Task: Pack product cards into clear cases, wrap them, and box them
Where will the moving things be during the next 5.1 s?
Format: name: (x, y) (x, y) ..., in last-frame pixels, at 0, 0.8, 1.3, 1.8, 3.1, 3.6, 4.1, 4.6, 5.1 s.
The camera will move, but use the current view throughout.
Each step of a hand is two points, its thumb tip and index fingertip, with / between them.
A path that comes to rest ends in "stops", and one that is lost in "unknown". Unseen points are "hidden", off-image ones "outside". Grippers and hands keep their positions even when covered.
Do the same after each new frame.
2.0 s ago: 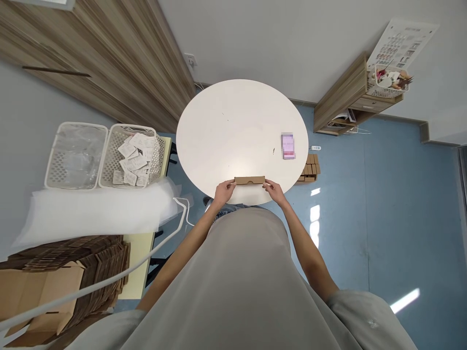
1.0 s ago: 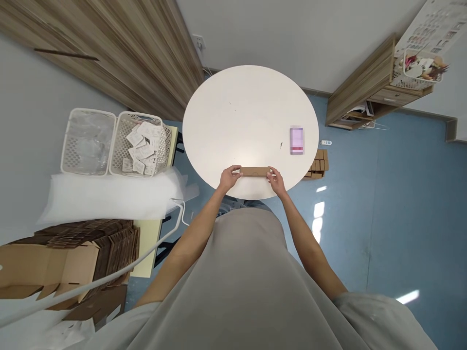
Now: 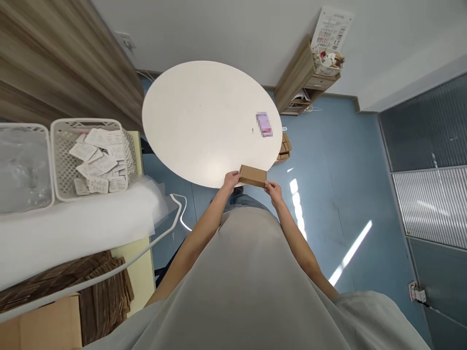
small brown cardboard box: (252, 176) (285, 164) (299, 155) (297, 154) (287, 128) (282, 129) (287, 121) hidden hidden
left hand: (243, 174)/(241, 172) (278, 163)/(276, 160) (292, 160)/(289, 157) (289, 160)/(287, 156) (283, 136)/(278, 134) (282, 137)/(275, 136) (290, 136)/(285, 134) (277, 147)/(273, 143) (232, 176)/(226, 170)
right hand: (265, 180)/(266, 183) (293, 169)/(291, 169) (309, 161)/(307, 163) (307, 157)/(303, 160) unknown

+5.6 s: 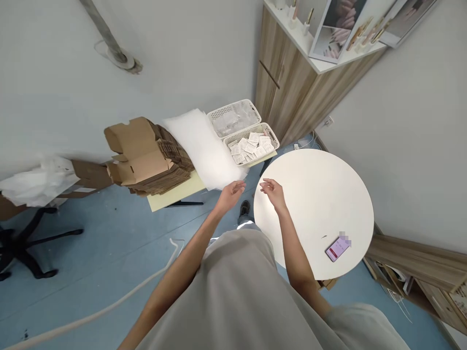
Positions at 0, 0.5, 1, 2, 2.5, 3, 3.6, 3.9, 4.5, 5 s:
press-on nail card: hidden hidden hidden (243, 148) (261, 158) (307, 196) (318, 205) (310, 198) (297, 180) (301, 186)
left hand: (245, 189)/(246, 182) (234, 165)/(236, 162) (217, 149)/(221, 146) (225, 161)/(230, 158) (253, 161)/(256, 164) (298, 196)/(292, 197) (311, 192)/(315, 210) (306, 188)/(309, 204) (297, 190)/(296, 176) (294, 180)/(294, 179)
right hand: (261, 183)/(262, 180) (250, 153)/(250, 153) (249, 149)/(258, 138) (249, 147)/(246, 153) (266, 158)/(268, 167) (314, 198)/(311, 206) (330, 206)/(324, 214) (322, 197)/(315, 202) (305, 180)/(302, 186) (314, 186)/(310, 193)

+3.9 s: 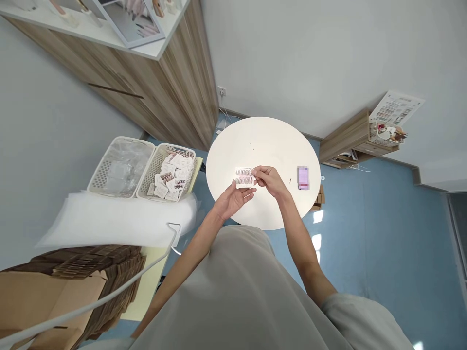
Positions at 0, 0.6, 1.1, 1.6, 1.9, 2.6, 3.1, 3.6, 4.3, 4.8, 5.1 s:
press-on nail card: (245, 178) (225, 173) (230, 176) (220, 176) (221, 181) (225, 179) (223, 183) (223, 177) (225, 182) (225, 184) (226, 177)
left hand: (235, 174)/(251, 180) (232, 180)/(224, 169) (219, 178)/(222, 175) (208, 171)/(219, 179) (212, 173)/(221, 180) (218, 182)/(219, 175) (217, 188)/(227, 178) (227, 186)/(221, 171) (213, 183)/(225, 180) (213, 189)/(231, 186) (225, 188)/(227, 176)
right hand: (250, 170)/(252, 176) (228, 169)/(232, 175) (237, 168)/(242, 174) (226, 173)/(232, 176) (225, 182)/(229, 185) (230, 183)/(237, 182) (226, 186)/(237, 186) (227, 181)/(229, 183) (232, 177)/(234, 180) stops

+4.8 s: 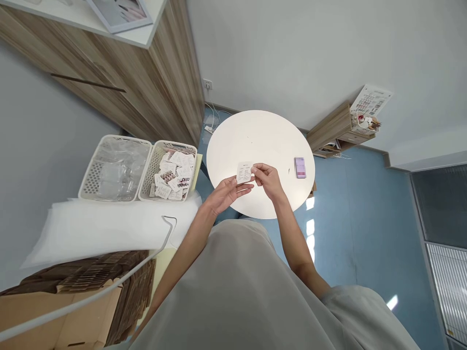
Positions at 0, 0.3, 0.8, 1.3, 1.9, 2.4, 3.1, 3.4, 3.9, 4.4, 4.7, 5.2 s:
press-on nail card: (244, 173) (242, 167) (243, 170) (244, 168) (246, 174) (237, 189) hidden hidden hidden hidden hidden (235, 191)
clear hinged plastic case: hidden hidden hidden hidden hidden hidden hidden hidden hidden hidden (139, 183) (224, 180)
left hand: (237, 178)/(249, 175) (244, 177)/(241, 167) (237, 173)/(234, 166) (234, 170)/(236, 167) (239, 174)/(239, 172) (232, 187)/(229, 186) (183, 194)/(182, 191) (137, 191)/(133, 185) (136, 189)/(139, 186) (135, 189)/(131, 186) (146, 184)/(143, 182) (219, 185)/(215, 185)
right hand: (251, 167)/(250, 170) (249, 168)/(250, 170) (251, 167)/(252, 172) (253, 167)/(252, 170) (254, 174)/(252, 174) (242, 188)/(243, 188) (205, 188)/(208, 186) (165, 185)/(169, 183) (163, 185)/(168, 184) (174, 186)/(177, 184) (181, 182)/(184, 180) (229, 177)/(230, 177)

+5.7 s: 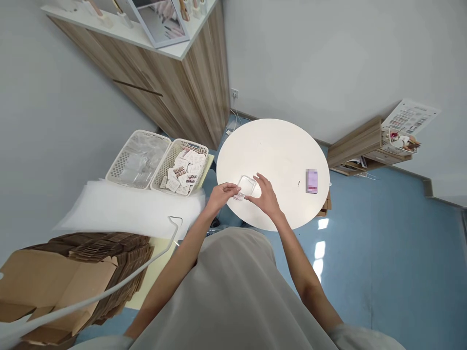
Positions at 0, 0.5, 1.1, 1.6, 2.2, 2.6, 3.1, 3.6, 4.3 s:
clear hinged plastic case: (247, 186) (245, 192) (239, 195) (241, 192) (241, 190) (236, 192) (216, 190) (212, 196) (235, 190)
left hand: (243, 189)/(238, 188) (246, 200)/(242, 181) (240, 203)/(241, 186) (234, 199)/(238, 184) (232, 197)/(236, 181) (232, 194)/(234, 183) (212, 193)/(211, 183) (208, 198)/(209, 191) (229, 190)/(232, 185)
right hand: (245, 195)/(251, 177) (243, 204)/(247, 185) (239, 208)/(240, 192) (249, 190)/(245, 188) (248, 184)/(247, 191) (242, 185)/(242, 194) (240, 197)/(244, 190) (241, 199)/(244, 194) (244, 187)/(248, 187)

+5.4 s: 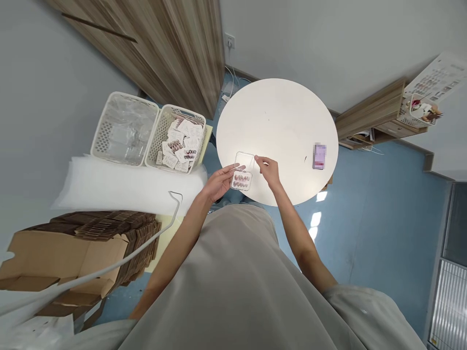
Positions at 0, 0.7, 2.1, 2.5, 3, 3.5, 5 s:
press-on nail card: (242, 180) (241, 181) (240, 172) (236, 170) (235, 169) (228, 170) hidden
clear hinged plastic case: (243, 172) (241, 180) (240, 172) (236, 170) (235, 169) (228, 170) hidden
white foam wrapping sheet: (128, 188) (128, 188) (128, 188) (128, 188) (128, 188) (128, 188) (217, 183)
left hand: (236, 171)/(241, 164) (233, 168)/(239, 165) (236, 175)/(232, 172) (233, 175)/(230, 172) (227, 175)/(225, 170) (178, 191)/(171, 186) (209, 175)/(198, 154)
right hand: (255, 156)/(254, 160) (251, 176)/(249, 174) (244, 178)/(246, 184) (240, 176)/(240, 182) (240, 174)/(240, 180) (205, 183)/(205, 184) (232, 173)/(232, 175)

